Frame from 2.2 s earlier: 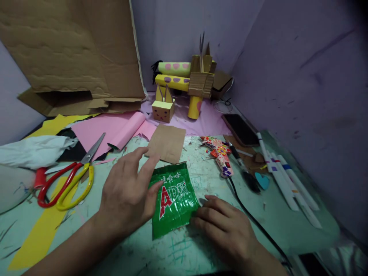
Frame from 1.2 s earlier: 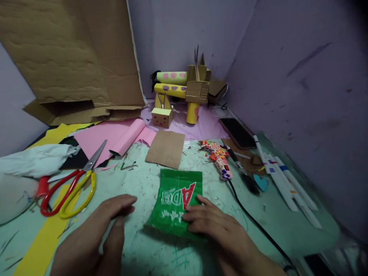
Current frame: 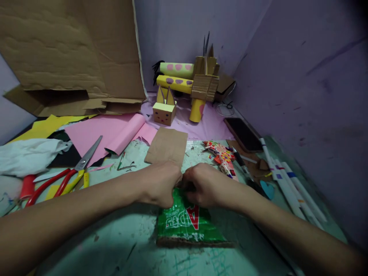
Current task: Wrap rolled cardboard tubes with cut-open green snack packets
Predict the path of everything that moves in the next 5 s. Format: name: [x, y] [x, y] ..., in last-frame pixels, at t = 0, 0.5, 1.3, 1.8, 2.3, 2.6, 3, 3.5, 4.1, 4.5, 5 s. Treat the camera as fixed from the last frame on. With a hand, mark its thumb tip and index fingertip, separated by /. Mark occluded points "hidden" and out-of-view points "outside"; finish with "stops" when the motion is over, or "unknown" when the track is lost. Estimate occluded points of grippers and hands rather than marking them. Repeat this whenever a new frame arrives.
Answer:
green printed cardboard piece: [185, 218] [187, 220] [192, 220] [186, 220] [182, 222] [179, 219] [179, 221] [188, 231] [191, 240] stops
left hand: [165, 193]/[166, 195] [168, 198]/[173, 200] [184, 201]/[186, 202] [165, 187]/[167, 191] [161, 190]/[160, 195] [160, 191]/[158, 193] [161, 193]/[163, 197] [167, 195]/[166, 201] [165, 206]/[164, 208] [165, 205]/[167, 210] [167, 212]/[167, 214]
right hand: [192, 194]/[189, 197] [193, 193]/[189, 196] [203, 199]/[200, 199] [200, 193]/[195, 190] [180, 193]/[176, 193] [178, 194]/[177, 195] [182, 196]/[177, 196] [185, 197]/[179, 195] [189, 205]/[179, 201] [186, 206]/[180, 205] [185, 209]/[182, 208]

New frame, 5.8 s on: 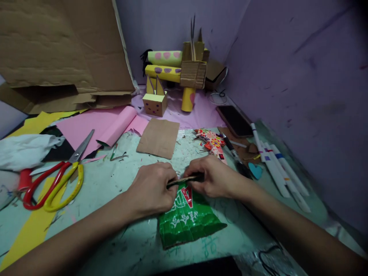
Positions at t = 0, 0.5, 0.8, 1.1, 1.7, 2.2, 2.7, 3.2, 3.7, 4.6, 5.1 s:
green printed cardboard piece: [186, 212] [185, 205] [187, 208] [184, 205] [175, 206] [169, 185] [177, 212] [175, 204] [175, 212] [175, 210] [174, 208]
left hand: [172, 186]/[173, 190] [170, 187]/[170, 189] [173, 190]/[174, 191] [174, 183]/[174, 188] [168, 182]/[166, 185] [192, 243]/[206, 205] [178, 194]/[188, 177] [170, 260]/[182, 244] [171, 252]/[183, 247] [169, 246]/[178, 254] [166, 245]/[178, 249]
right hand: [193, 184]/[182, 183] [189, 188]/[186, 186] [191, 189]/[185, 186] [200, 184]/[194, 184] [203, 185]/[199, 181] [188, 243]/[175, 240] [202, 261]/[193, 258] [198, 247]/[188, 246] [198, 244]/[189, 242] [190, 241]/[182, 243] [188, 240]/[186, 241]

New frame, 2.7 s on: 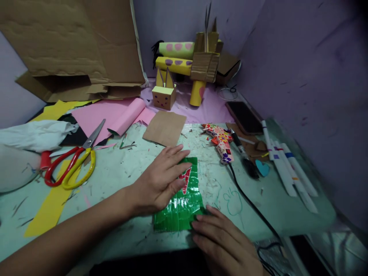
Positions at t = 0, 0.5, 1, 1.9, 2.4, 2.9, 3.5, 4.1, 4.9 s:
green printed cardboard piece: [181, 198] [179, 192] [179, 199] [178, 198] [178, 195] [180, 197] [180, 195] [179, 190] [180, 190]
left hand: [183, 181]/[193, 167] [173, 238]/[184, 227] [174, 232]/[184, 230] [172, 227]/[180, 235] [169, 227]/[180, 231] [153, 229]/[168, 224] [152, 222]/[165, 219] [150, 221]/[165, 216] [172, 221]/[184, 215]
right hand: [202, 243]/[194, 240] [199, 231]/[190, 229] [199, 229]/[191, 226] [191, 225]/[184, 227] [190, 225]/[187, 225] [203, 224]/[199, 224] [204, 223]/[201, 225] [206, 215]/[202, 221] [197, 227]/[196, 224]

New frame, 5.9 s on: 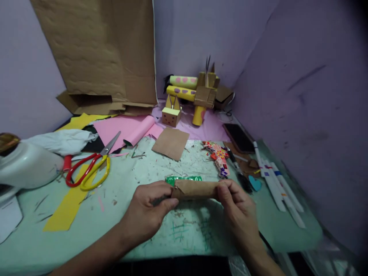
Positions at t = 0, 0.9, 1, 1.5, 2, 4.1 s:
green printed cardboard piece: [193, 189] [187, 181] [188, 182] [186, 176] [189, 201] [186, 199]
black utility knife: [239, 170] [239, 170] [239, 170] [239, 170] [239, 170] [265, 180]
left hand: [176, 197]/[173, 210] [168, 169]/[172, 173] [163, 161]/[171, 170] [164, 188]/[173, 190] [175, 205]/[185, 181] [176, 213]/[179, 190]
right hand: [219, 184]/[215, 193] [204, 181]/[201, 175] [204, 177]/[200, 171] [206, 190]/[200, 189] [212, 188]/[206, 177] [269, 188]/[265, 189]

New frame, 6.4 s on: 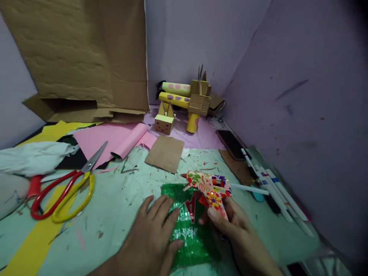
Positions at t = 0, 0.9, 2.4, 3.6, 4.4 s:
floral hot glue gun: [211, 189] [195, 198] [203, 196] [234, 197] [203, 158]
left hand: [175, 237]/[182, 213] [170, 246]/[180, 216] [182, 242]/[180, 218] [170, 239]/[181, 219] [165, 240]/[178, 220]
right hand: [210, 207]/[204, 199] [188, 212]/[188, 217] [195, 211]/[203, 223] [225, 213]/[224, 213] [203, 161]/[202, 163]

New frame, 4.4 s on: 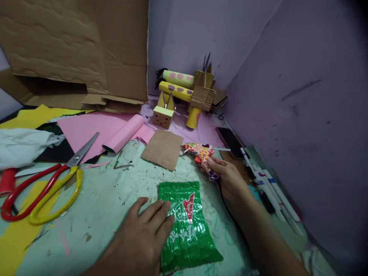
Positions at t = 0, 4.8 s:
floral hot glue gun: [202, 156] [209, 162]
left hand: [160, 242]/[174, 220] [133, 237]/[147, 238]
right hand: [204, 159]/[202, 161] [203, 227]/[198, 217]

